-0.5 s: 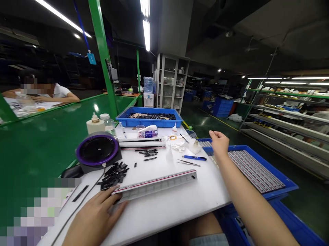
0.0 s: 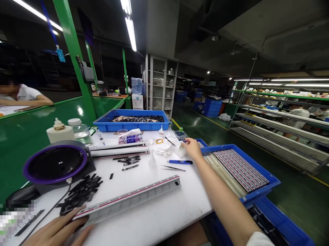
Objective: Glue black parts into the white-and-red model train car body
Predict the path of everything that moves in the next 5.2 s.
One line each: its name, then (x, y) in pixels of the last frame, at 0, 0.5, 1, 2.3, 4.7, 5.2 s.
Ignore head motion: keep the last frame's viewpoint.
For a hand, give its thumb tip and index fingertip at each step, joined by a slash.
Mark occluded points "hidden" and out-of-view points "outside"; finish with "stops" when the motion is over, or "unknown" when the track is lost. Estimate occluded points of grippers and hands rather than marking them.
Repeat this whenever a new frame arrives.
right hand: (183, 142)/(185, 140) (175, 193)/(172, 174) (175, 195)/(172, 178) (179, 195)/(174, 178) unknown

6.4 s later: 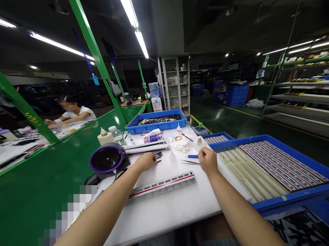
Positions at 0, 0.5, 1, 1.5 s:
black plastic insert: hidden (156, 172) outside outside
left hand: (158, 162)/(156, 160) (156, 178)/(153, 184) outside outside
right hand: (202, 152)/(203, 158) (201, 152)/(200, 157) outside outside

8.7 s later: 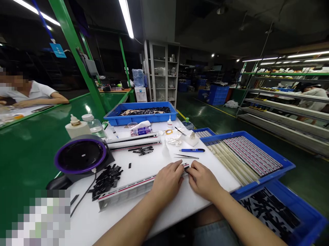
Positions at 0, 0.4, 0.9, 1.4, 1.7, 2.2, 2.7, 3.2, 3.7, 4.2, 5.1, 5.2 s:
white-and-red model train car body: (148, 185) (147, 186) (136, 190) (127, 186) (130, 183) (131, 184) (130, 184) (130, 185) (130, 185) (130, 184) (131, 187) (132, 187)
small white glue bottle: (166, 151) (166, 151) (166, 151) (165, 148) (182, 139) (183, 142) (180, 147) stops
black plastic insert: (187, 168) (185, 171) (176, 170) (167, 167) (167, 165) (167, 166) stops
left hand: (179, 177)/(183, 173) (179, 177)/(181, 177) (171, 179)/(176, 175) (160, 172)/(168, 171) (161, 171)/(169, 170) (163, 171)/(169, 170) (162, 172)/(170, 169) (162, 171)/(169, 170) (162, 172)/(169, 170) (162, 172)/(169, 171) (164, 175)/(169, 173) (164, 175)/(169, 173)
right hand: (191, 175)/(187, 175) (191, 176)/(188, 176) (196, 162)/(193, 160) (164, 151)/(162, 146) (184, 135)/(177, 131) (181, 136)/(179, 145) (174, 144)/(175, 154) stops

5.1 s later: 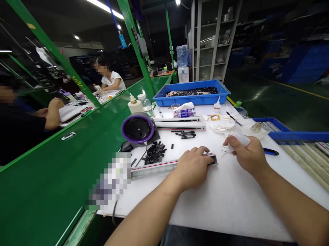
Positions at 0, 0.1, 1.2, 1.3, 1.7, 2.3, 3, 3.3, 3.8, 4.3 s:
thin glue applicator stick: hidden hidden hidden hidden hidden (265, 117) (260, 114) (251, 132) (223, 148) (222, 148)
small white glue bottle: (238, 141) (239, 141) (219, 139) (218, 137) (215, 136) stops
right hand: (227, 137)/(226, 146) (228, 136)/(227, 145) (219, 140)/(218, 134) (219, 142)/(218, 135) (216, 142)/(215, 134) (274, 111)/(274, 113) (269, 110)/(271, 118) (270, 115)/(272, 124) (220, 140)/(229, 146) (218, 141)/(227, 147)

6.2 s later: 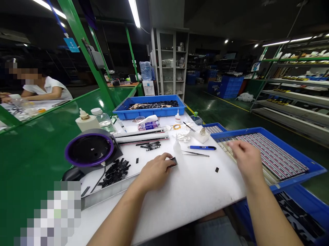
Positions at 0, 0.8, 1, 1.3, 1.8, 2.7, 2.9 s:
white-and-red model train car body: (132, 183) (137, 184) (138, 184) (135, 186) (169, 187) (173, 191) (168, 198)
black plastic insert: (174, 162) (174, 166) (175, 167) (177, 165) (188, 171) (213, 184) hidden
small black plastic piece: (217, 169) (216, 175) (216, 170) (217, 163) (218, 152) (219, 156) (204, 184)
left hand: (169, 168)/(177, 166) (171, 175)/(176, 169) (170, 175)/(175, 170) (172, 174)/(175, 174) (209, 178)/(205, 175) (126, 216)/(126, 189) (125, 214)/(121, 188)
right hand: (227, 143)/(226, 146) (219, 180)/(216, 173) (215, 176)/(213, 174) (206, 161)/(206, 161) (224, 149)/(221, 151) (222, 162)/(223, 156) (203, 188)/(204, 175)

